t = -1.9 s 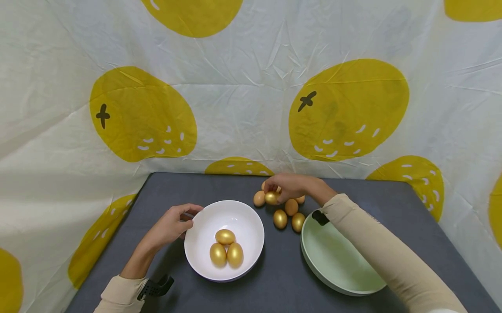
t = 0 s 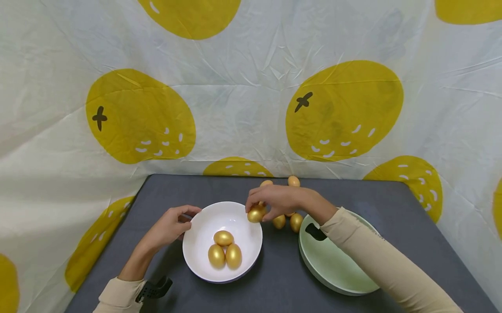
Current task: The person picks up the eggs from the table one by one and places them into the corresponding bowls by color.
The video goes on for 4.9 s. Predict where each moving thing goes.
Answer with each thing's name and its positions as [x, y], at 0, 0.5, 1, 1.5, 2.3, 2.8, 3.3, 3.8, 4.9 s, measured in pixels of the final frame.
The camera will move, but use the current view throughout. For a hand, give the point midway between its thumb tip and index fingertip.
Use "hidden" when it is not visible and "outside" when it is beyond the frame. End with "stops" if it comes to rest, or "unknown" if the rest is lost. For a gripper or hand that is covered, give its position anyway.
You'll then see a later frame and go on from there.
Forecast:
golden egg: [256, 214] [249, 223] [245, 232] [243, 235] [242, 241] stops
right hand: [260, 220] [253, 228] [249, 237] [247, 238] [247, 237] [255, 224] [269, 219] [278, 220] [279, 222]

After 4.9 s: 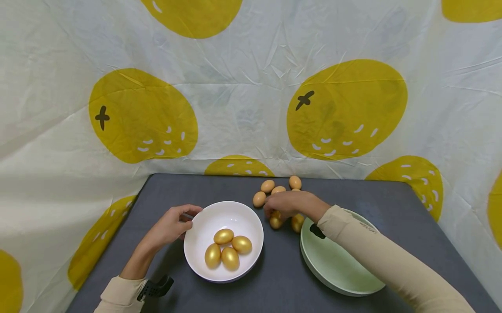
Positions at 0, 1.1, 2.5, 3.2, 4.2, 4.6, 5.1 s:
golden egg: [276, 220] [275, 219] [266, 214] [253, 228] [249, 240] [249, 240] [243, 243]
right hand: [280, 222] [280, 223] [271, 219] [258, 233] [257, 242] [255, 238] [263, 221]

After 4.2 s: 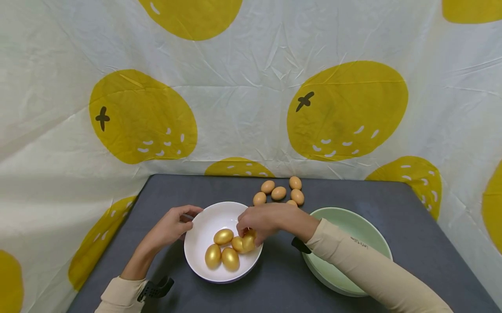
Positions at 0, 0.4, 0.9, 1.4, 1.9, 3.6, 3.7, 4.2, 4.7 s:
golden egg: [297, 224] [297, 224] [297, 224] [297, 224] [297, 224] [292, 235] [291, 236] [290, 235] [284, 228]
right hand: [256, 244] [255, 241] [263, 224] [283, 220] [295, 219] [291, 232] [291, 234] [291, 237] [289, 232]

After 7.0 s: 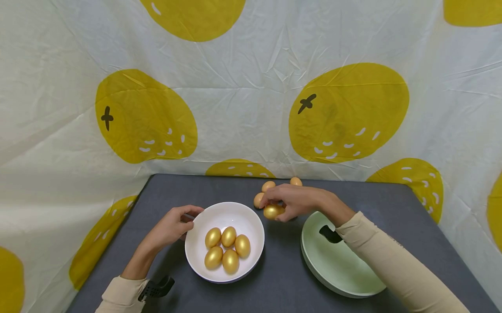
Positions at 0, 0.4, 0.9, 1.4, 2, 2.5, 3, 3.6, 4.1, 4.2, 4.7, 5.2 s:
golden egg: [273, 211] [268, 214] [261, 219] [255, 225] [248, 239] [245, 249] [245, 255] stops
left hand: [204, 219] [204, 219] [204, 219] [204, 219] [204, 219] [204, 219] [204, 219] [204, 219] [207, 205] [210, 201] [227, 189] [245, 186]
right hand: [274, 215] [271, 220] [264, 225] [257, 233] [251, 244] [248, 253] [247, 259] [253, 250] [272, 229] [278, 225] [314, 208] [341, 207]

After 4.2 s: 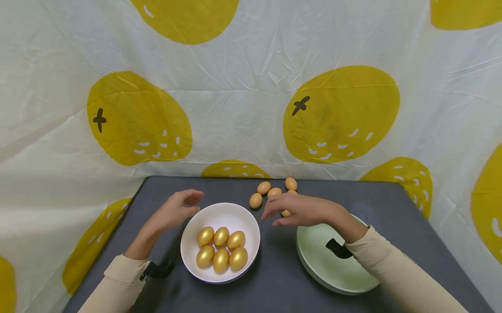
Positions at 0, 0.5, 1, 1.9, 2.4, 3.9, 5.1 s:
brown egg: [256, 201] [256, 201] [256, 201] [256, 201] [256, 201] [262, 204] [265, 196]
left hand: [206, 202] [222, 190] [241, 188] [256, 191] [261, 193] [266, 208] [272, 196]
right hand: [273, 226] [308, 208] [334, 207] [349, 214] stops

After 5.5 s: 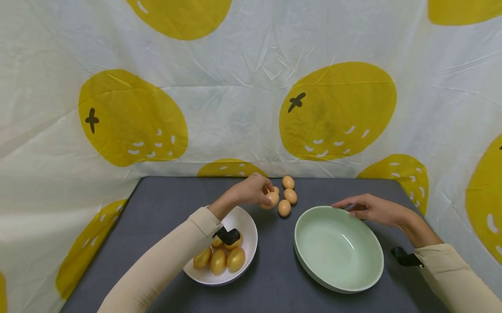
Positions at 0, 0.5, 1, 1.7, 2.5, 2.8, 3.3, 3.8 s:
brown egg: [270, 200] [283, 205] [294, 210] [305, 219] [317, 234] [320, 240] [322, 253] [322, 260]
left hand: [278, 199] [290, 203] [301, 210] [312, 221] [324, 236] [328, 242] [328, 254] [330, 256]

